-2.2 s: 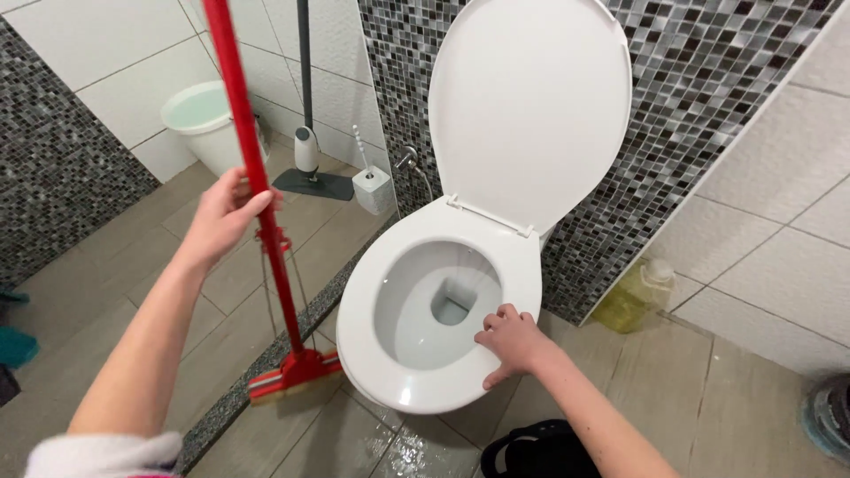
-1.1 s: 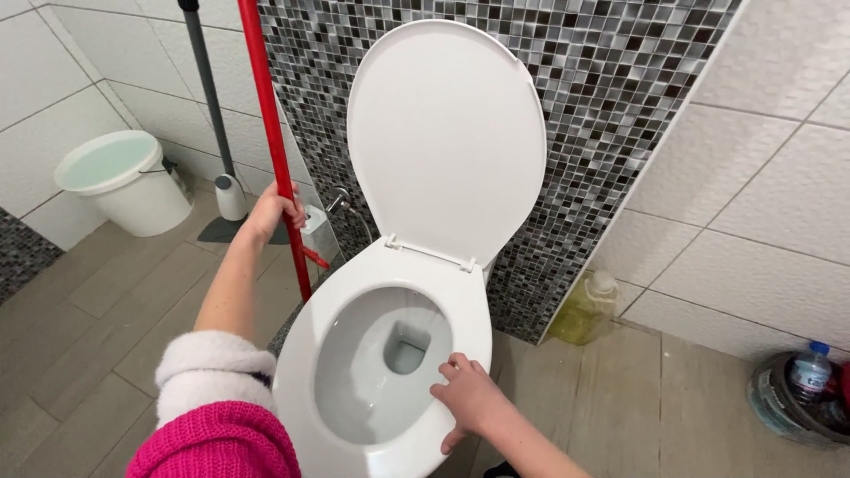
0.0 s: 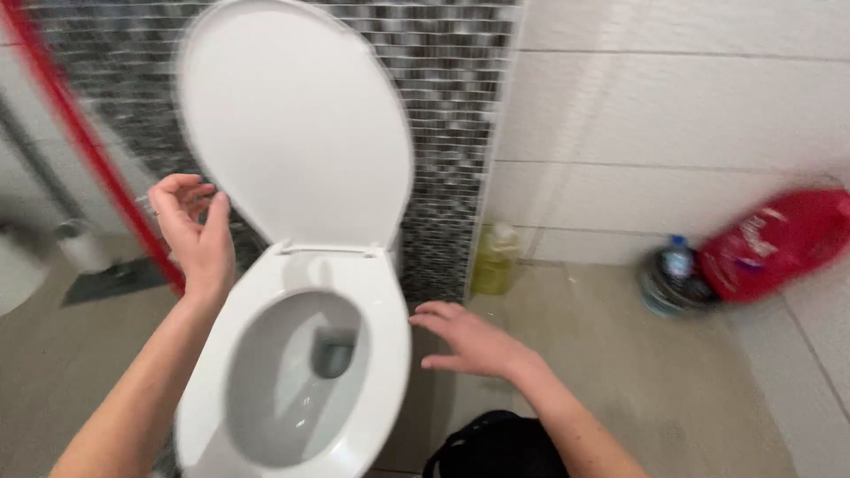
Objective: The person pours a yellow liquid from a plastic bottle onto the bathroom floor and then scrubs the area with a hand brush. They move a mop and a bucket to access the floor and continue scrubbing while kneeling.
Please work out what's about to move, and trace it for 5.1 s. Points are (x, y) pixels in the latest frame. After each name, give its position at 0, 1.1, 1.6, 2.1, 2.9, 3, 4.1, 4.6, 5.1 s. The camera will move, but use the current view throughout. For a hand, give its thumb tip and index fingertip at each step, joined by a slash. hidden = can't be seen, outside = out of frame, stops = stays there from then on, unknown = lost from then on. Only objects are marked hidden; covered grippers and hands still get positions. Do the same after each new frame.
left hand: (216, 195)/(195, 184) outside outside outside outside outside (631, 455)/(658, 450) (624, 468)/(663, 455) (619, 465)/(662, 455)
right hand: (423, 366)/(410, 321) outside outside outside outside outside outside outside/(702, 476) outside

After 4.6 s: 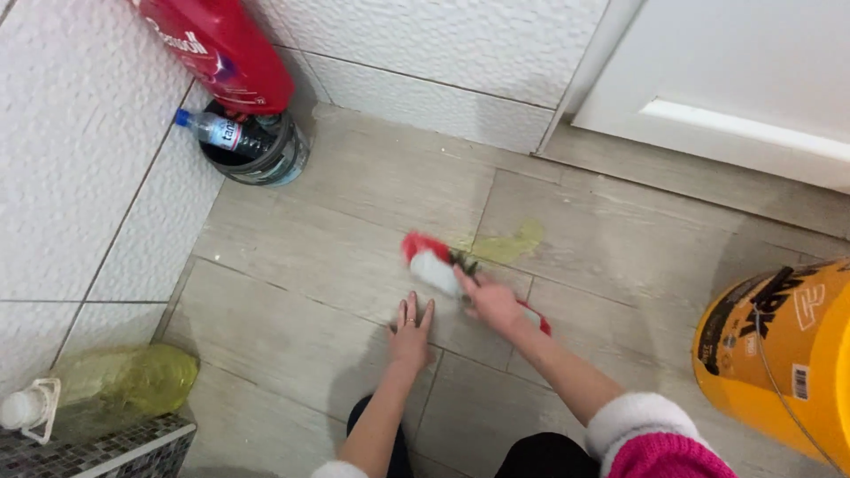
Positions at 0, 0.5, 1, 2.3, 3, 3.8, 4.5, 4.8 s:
red and white scrub brush: (462, 281) (607, 252) (443, 296) (495, 282) (475, 264) (535, 234) (388, 159) (396, 194)
left hand: (429, 359)/(431, 302) (427, 357)/(431, 300) (432, 360)/(431, 308) (432, 363)/(432, 304) (429, 361)/(432, 304) (371, 344)/(351, 290) (387, 348)/(354, 294) (375, 355)/(350, 296)
right hand: (468, 312)/(458, 273) (601, 259)/(627, 237) (453, 323)/(449, 286) (511, 319)/(508, 275) (477, 293)/(483, 251) (529, 249)/(549, 215) (393, 178)/(397, 144) (412, 218)/(406, 179)

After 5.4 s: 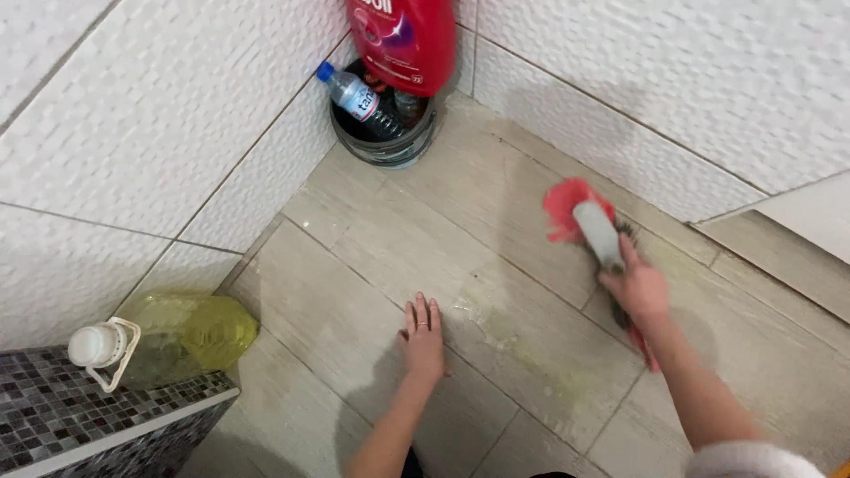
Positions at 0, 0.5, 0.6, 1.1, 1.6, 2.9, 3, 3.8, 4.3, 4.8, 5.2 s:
red and white scrub brush: (604, 252) (485, 146) (475, 140) (455, 130) (544, 202) (752, 392) (747, 371) (498, 258) (507, 254) (502, 255) (515, 186)
left hand: (442, 379)/(431, 303) (451, 375)/(435, 301) (452, 371)/(436, 302) (446, 371)/(436, 301) (435, 366)/(433, 299) (402, 384)/(398, 356) (402, 386)/(399, 360) (396, 294)/(389, 272) (369, 256)/(379, 216) (387, 264)/(382, 220) (384, 131)/(376, 161)
right hand: (603, 276)/(624, 236) (484, 175)/(498, 136) (471, 164)/(483, 124) (450, 147)/(454, 103) (536, 223)/(562, 189) (724, 392)/(769, 400) (727, 361)/(768, 371) (492, 281)/(515, 250) (494, 271)/(518, 240) (491, 273)/(515, 241) (508, 203)/(532, 168)

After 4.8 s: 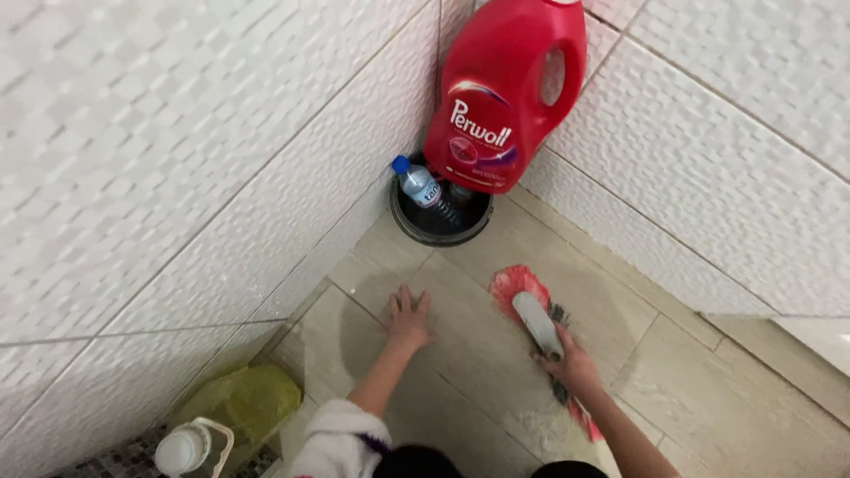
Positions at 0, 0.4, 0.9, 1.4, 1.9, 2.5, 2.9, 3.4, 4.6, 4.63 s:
red and white scrub brush: (543, 337) (562, 276) (517, 227) (507, 233) (542, 251) (489, 301) (439, 276) (412, 259) (409, 279) (408, 279)
small black bucket: (441, 210) (441, 210) (441, 210) (435, 219) (460, 202) (453, 199) stops
left hand: (432, 341)/(425, 293) (450, 223)/(427, 239) (438, 236)/(423, 236) (430, 244)/(414, 241) (464, 224)/(449, 227) (467, 225)/(445, 234) (405, 222)/(400, 217) (326, 274)/(325, 267) (207, 448)/(160, 429) (209, 452)/(156, 433)
right hand: (534, 356)/(554, 323) (556, 293)/(578, 260) (525, 254)/(526, 219) (498, 214)/(501, 206) (547, 274)/(554, 235) (518, 336)/(507, 294) (463, 309)/(456, 268) (433, 291)/(433, 255) (435, 301)/(436, 280) (433, 304)/(435, 282)

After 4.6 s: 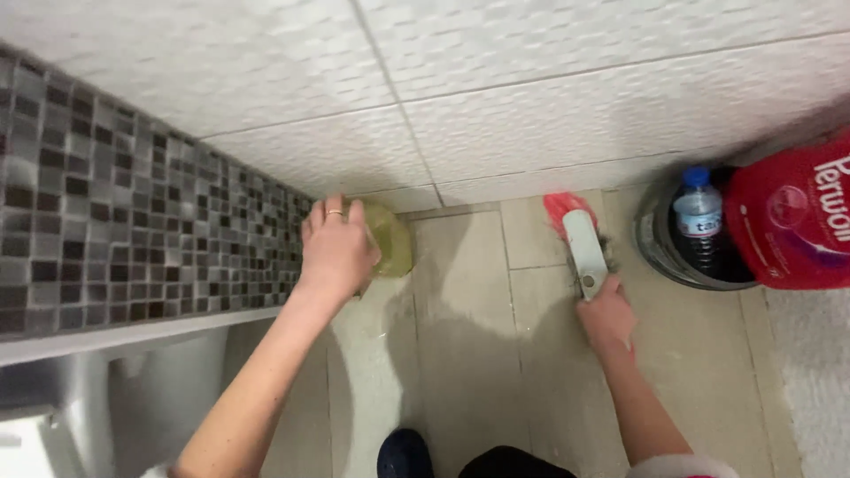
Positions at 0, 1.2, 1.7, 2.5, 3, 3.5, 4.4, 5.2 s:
red and white scrub brush: (586, 263) (497, 258) (405, 254) (421, 238) (423, 291) (440, 249) (435, 255) (565, 250)
large clear bottle of yellow liquid: (379, 242) (378, 267) (374, 338) (370, 339) (367, 326) (375, 320) (381, 321) (414, 260)
left hand: (373, 255)/(355, 209) (349, 274)/(348, 280) (336, 365)/(354, 373) (329, 376)/(345, 382) (332, 364)/(348, 365) (336, 353)/(351, 357) (353, 347)/(364, 350) (395, 278)/(403, 281)
right hand: (589, 303)/(608, 287) (517, 299)/(526, 282) (423, 277)/(422, 252) (445, 252)/(443, 233) (451, 300)/(445, 286) (464, 261)/(463, 239) (458, 267)/(451, 249) (583, 284)/(595, 272)

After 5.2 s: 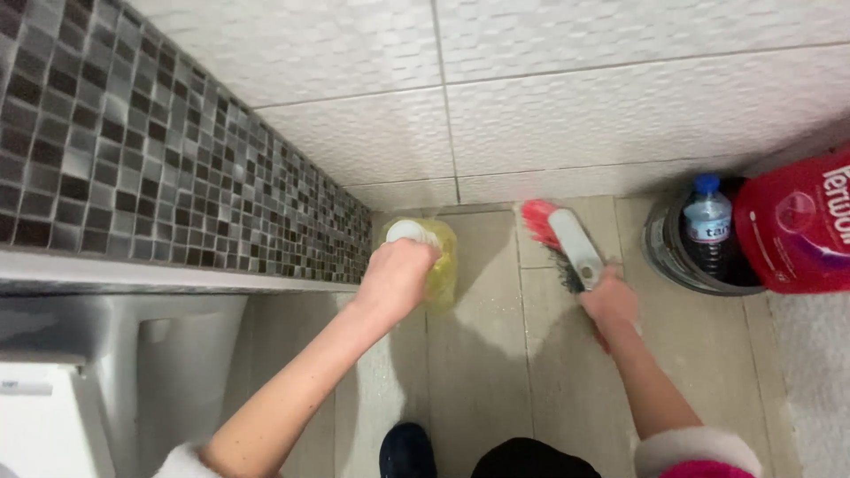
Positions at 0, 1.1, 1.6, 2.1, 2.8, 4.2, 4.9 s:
red and white scrub brush: (575, 260) (598, 308) (591, 306) (592, 304) (586, 278) (409, 298) (605, 308)
large clear bottle of yellow liquid: (428, 260) (709, 191) (735, 220) (728, 234) (750, 231) (763, 256) (763, 256)
left hand: (413, 273)/(421, 277) outside outside (754, 287)/(762, 172) (793, 307)/(753, 192) (400, 318)/(398, 305) (475, 340)/(483, 316)
right hand: (591, 294)/(604, 283) (601, 333)/(611, 325) (598, 331)/(615, 316) (597, 331)/(609, 320) (590, 326)/(602, 326) (431, 316)/(424, 295) (593, 323)/(624, 324)

